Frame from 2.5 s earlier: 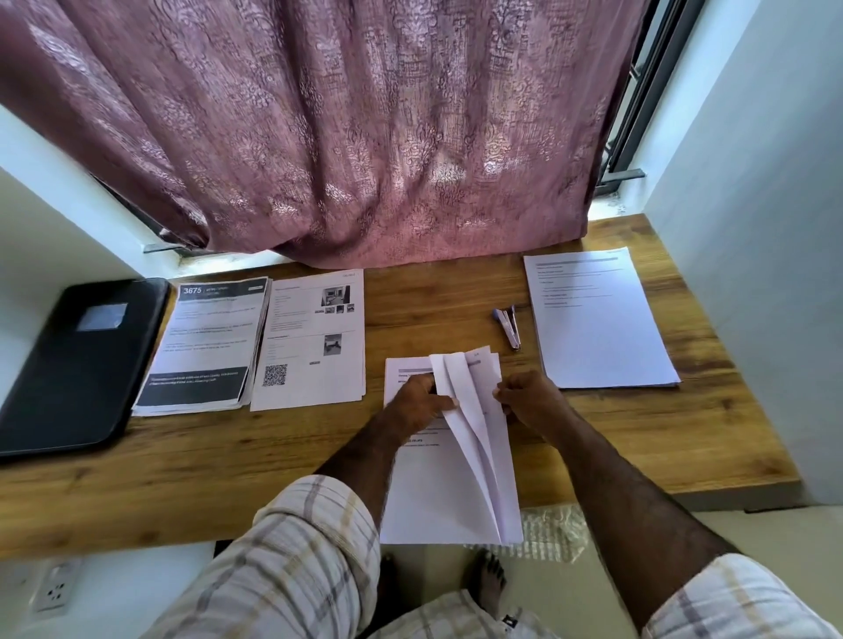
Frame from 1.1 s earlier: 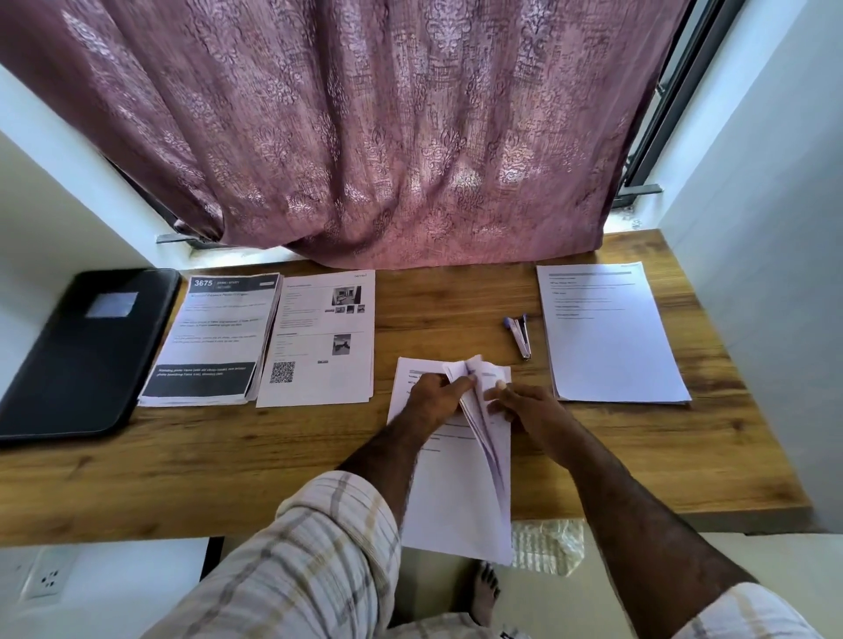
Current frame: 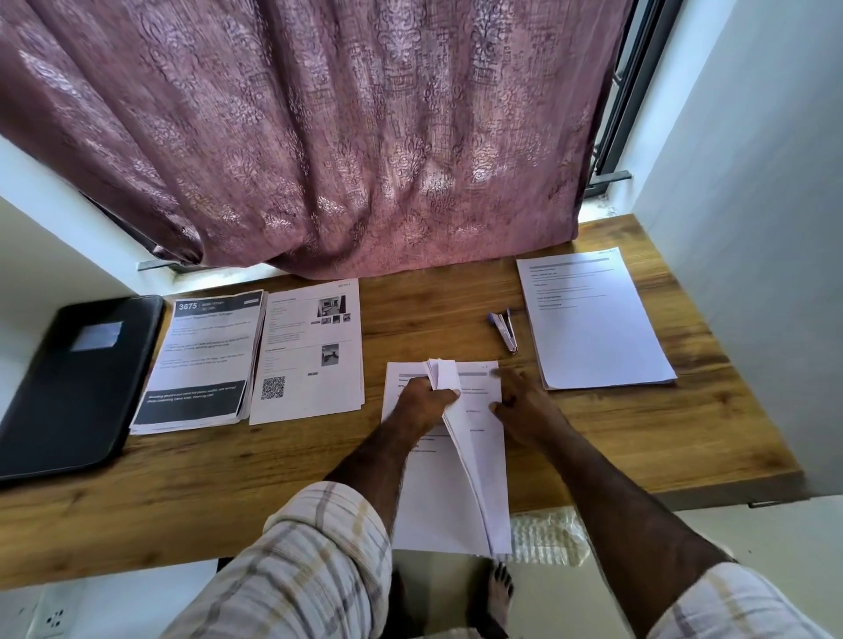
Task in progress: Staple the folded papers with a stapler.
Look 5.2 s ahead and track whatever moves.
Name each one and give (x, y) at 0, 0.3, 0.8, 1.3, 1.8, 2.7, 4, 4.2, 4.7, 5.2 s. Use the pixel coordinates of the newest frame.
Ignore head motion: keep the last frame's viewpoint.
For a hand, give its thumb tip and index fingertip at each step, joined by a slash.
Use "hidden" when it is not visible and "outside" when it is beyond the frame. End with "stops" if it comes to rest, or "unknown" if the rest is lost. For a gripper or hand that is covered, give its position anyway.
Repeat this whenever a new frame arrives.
set of printed text sheets: (449, 456) (448, 456) (449, 454) (446, 452) (437, 449) (410, 379) (363, 403) (379, 412) (399, 390) (404, 397)
left hand: (459, 389)/(441, 384) (457, 388)/(442, 385) (464, 397)/(443, 386) (455, 358)/(461, 397) (403, 396)/(373, 391) (379, 392)/(369, 364) (276, 376)/(297, 370) (314, 405)/(320, 392) (343, 430)/(339, 416) (353, 434)/(342, 424)
right hand: (488, 407)/(485, 375) (475, 419)/(487, 376) (490, 413)/(491, 371) (491, 420)/(500, 427) (477, 415)/(481, 408) (424, 393)/(432, 349) (432, 403)/(437, 377) (445, 405)/(443, 381) (448, 415)/(457, 379) (448, 430)/(457, 391)

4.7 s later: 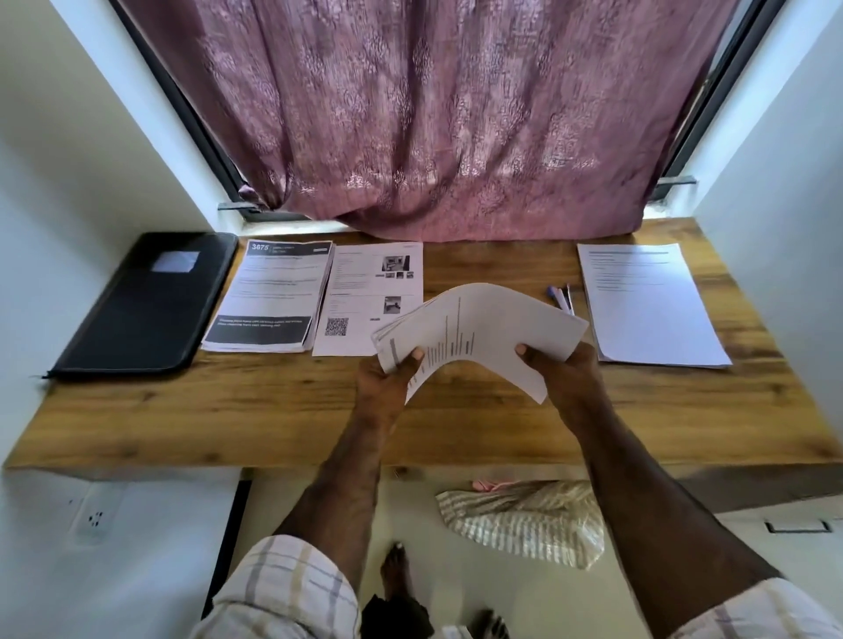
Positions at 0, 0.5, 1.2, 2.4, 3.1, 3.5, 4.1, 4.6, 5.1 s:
set of printed text sheets: (478, 324) (476, 337) (444, 373) (431, 361) (461, 363) (456, 363) (450, 372) (446, 380) (447, 384)
small blue and metal stapler: (562, 299) (562, 299) (562, 299) (562, 299) (562, 291) (539, 292) (520, 309) (519, 318) (518, 320)
left hand: (421, 354)/(415, 344) (421, 367)/(412, 356) (395, 344)/(396, 337) (427, 308)/(424, 306) (474, 310)/(471, 313) (469, 313)/(464, 315) (461, 323)/(456, 326) (462, 332)/(455, 336) (461, 339)/(455, 340)
right hand: (524, 351)/(534, 321) (515, 371)/(529, 336) (439, 314)/(445, 305) (495, 323)/(527, 307) (550, 286)/(570, 281) (535, 299)/(538, 294) (519, 320)/(512, 311) (506, 328)/(500, 319) (505, 330)/(500, 325)

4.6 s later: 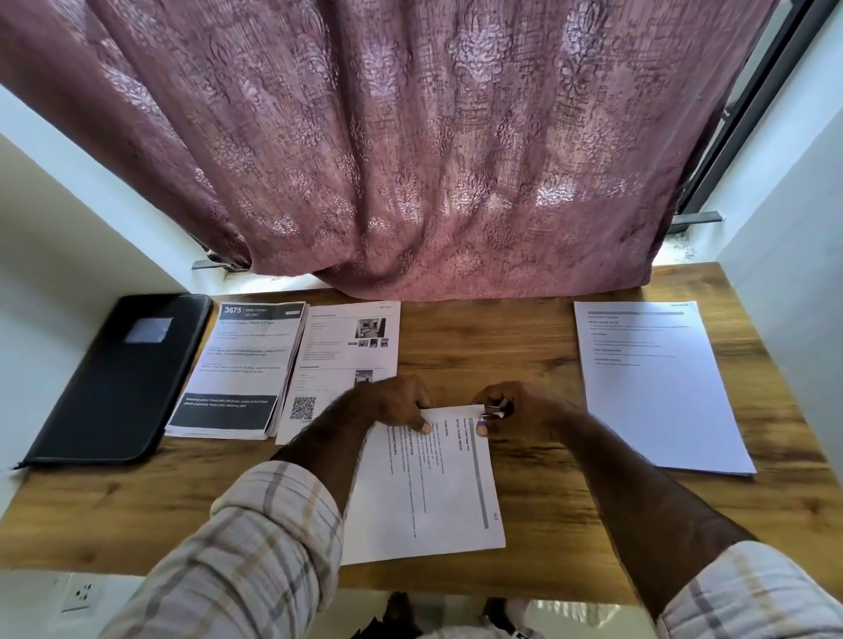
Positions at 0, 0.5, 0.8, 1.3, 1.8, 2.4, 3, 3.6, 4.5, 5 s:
set of printed text sheets: (411, 486) (412, 490) (414, 491) (411, 493) (415, 488) (399, 482) (420, 429) (469, 390) (645, 382) (649, 382)
left hand: (430, 428)/(425, 428) (430, 435)/(425, 433) (433, 434)/(430, 433) (430, 438)/(427, 436) (434, 433)/(431, 432) (416, 428)/(417, 427) (396, 374)/(398, 371) (418, 374)/(422, 369) (590, 365)/(582, 365) (600, 370)/(576, 362)
right hand: (478, 428)/(475, 410) (478, 428)/(476, 415) (481, 428)/(479, 417) (479, 430)/(483, 432) (480, 425)/(484, 419) (491, 422)/(484, 417) (499, 363)/(490, 385) (502, 382)/(510, 376) (698, 375)/(711, 362) (723, 380)/(734, 386)

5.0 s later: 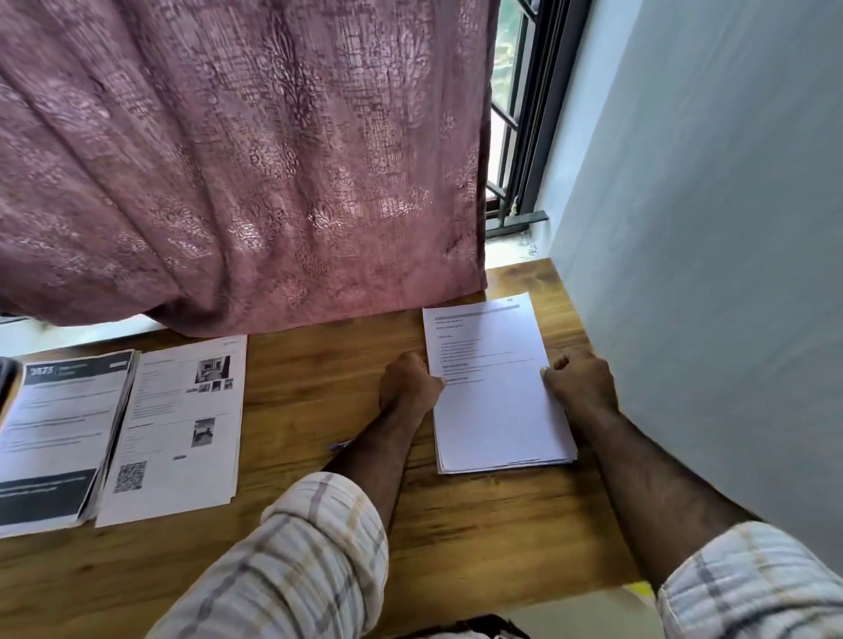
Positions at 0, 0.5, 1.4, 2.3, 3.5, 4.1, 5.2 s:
set of sheets with photos and QR code: (178, 427) (178, 427) (178, 427) (176, 430) (157, 417) (194, 413) (84, 419)
left hand: (446, 380)/(425, 374) (443, 370)/(421, 372) (141, 437)/(132, 437) (130, 429)/(112, 418) (125, 420)/(97, 390) (160, 429)/(150, 401) (105, 474)/(100, 452)
right hand: (547, 374)/(556, 379) (545, 373)/(555, 375) (246, 423)/(264, 424) (214, 414)/(235, 410) (193, 424)/(198, 396) (219, 429)/(231, 397) (199, 444)/(206, 422)

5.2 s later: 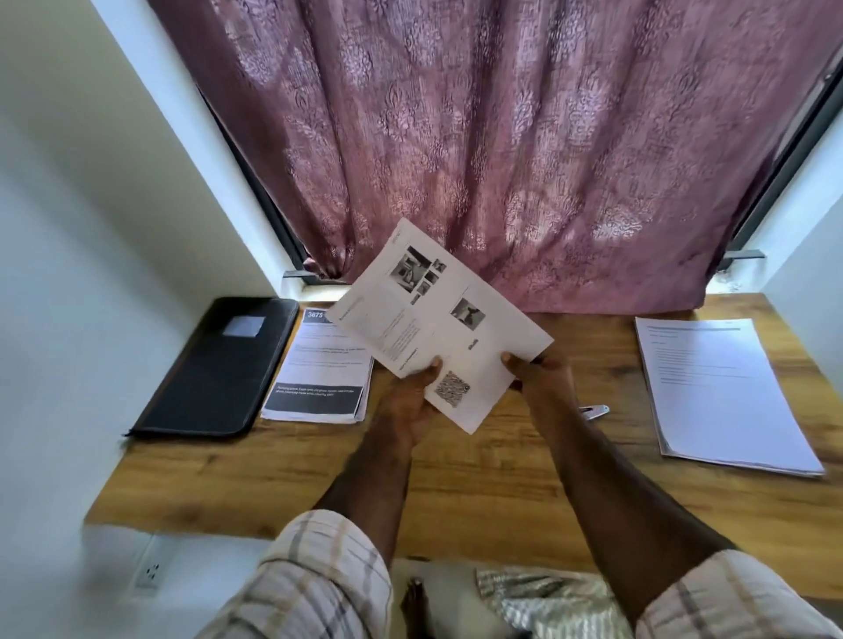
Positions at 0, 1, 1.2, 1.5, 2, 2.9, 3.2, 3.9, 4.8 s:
small blue and metal stapler: (593, 412) (593, 412) (593, 412) (593, 412) (593, 412) (593, 412) (593, 412) (577, 365) (578, 205)
set of sheets with photos and QR code: (440, 323) (454, 358) (461, 373) (468, 367) (444, 328) (507, 398) (486, 425) (454, 400) (476, 309)
left hand: (446, 365)/(441, 350) (407, 372)/(403, 357) (419, 389)/(410, 369) (425, 389)/(417, 372) (401, 322)/(396, 311) (477, 365)/(472, 359) (466, 383)/(462, 381) (456, 361)/(453, 360) (483, 255)/(483, 249)
right hand: (503, 362)/(506, 348) (509, 384)/(514, 363) (511, 400)/(518, 382) (513, 396)/(521, 382) (506, 335)/(543, 284) (538, 377)/(537, 371) (545, 416)/(542, 406) (559, 368)/(560, 358) (561, 220)/(562, 194)

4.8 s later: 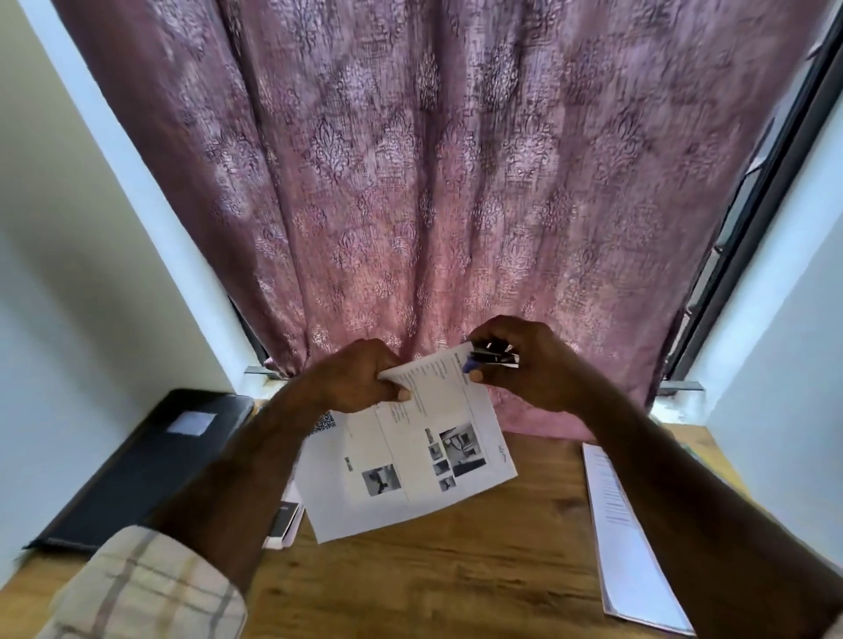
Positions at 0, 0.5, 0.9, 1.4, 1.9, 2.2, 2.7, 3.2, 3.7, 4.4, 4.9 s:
small blue and metal stapler: (491, 357) (506, 360) (510, 373) (520, 383) (518, 414) (512, 426) (507, 456) (467, 544) (473, 543) (483, 543) (483, 543)
set of sheets with photos and QR code: (395, 448) (401, 452) (401, 471) (395, 481) (386, 504) (381, 518) (356, 516) (360, 524) (487, 516) (666, 538) (663, 532)
left hand: (407, 393)/(410, 385) (419, 398)/(422, 389) (420, 409)/(422, 404) (421, 420)/(422, 419) (421, 442)/(418, 446) (410, 451)/(414, 443) (365, 456)/(364, 443) (345, 478)/(344, 475) (461, 474)/(461, 477) (616, 501)/(595, 481) (611, 487)/(584, 484)
right hand: (474, 371)/(476, 347) (490, 373)/(486, 353) (494, 389)/(487, 368) (499, 398)/(496, 385) (494, 420)/(491, 405) (485, 439)/(480, 409) (494, 471)/(491, 461) (457, 552)/(465, 528) (532, 504)/(535, 501) (718, 526)/(723, 517) (720, 527)/(727, 541)

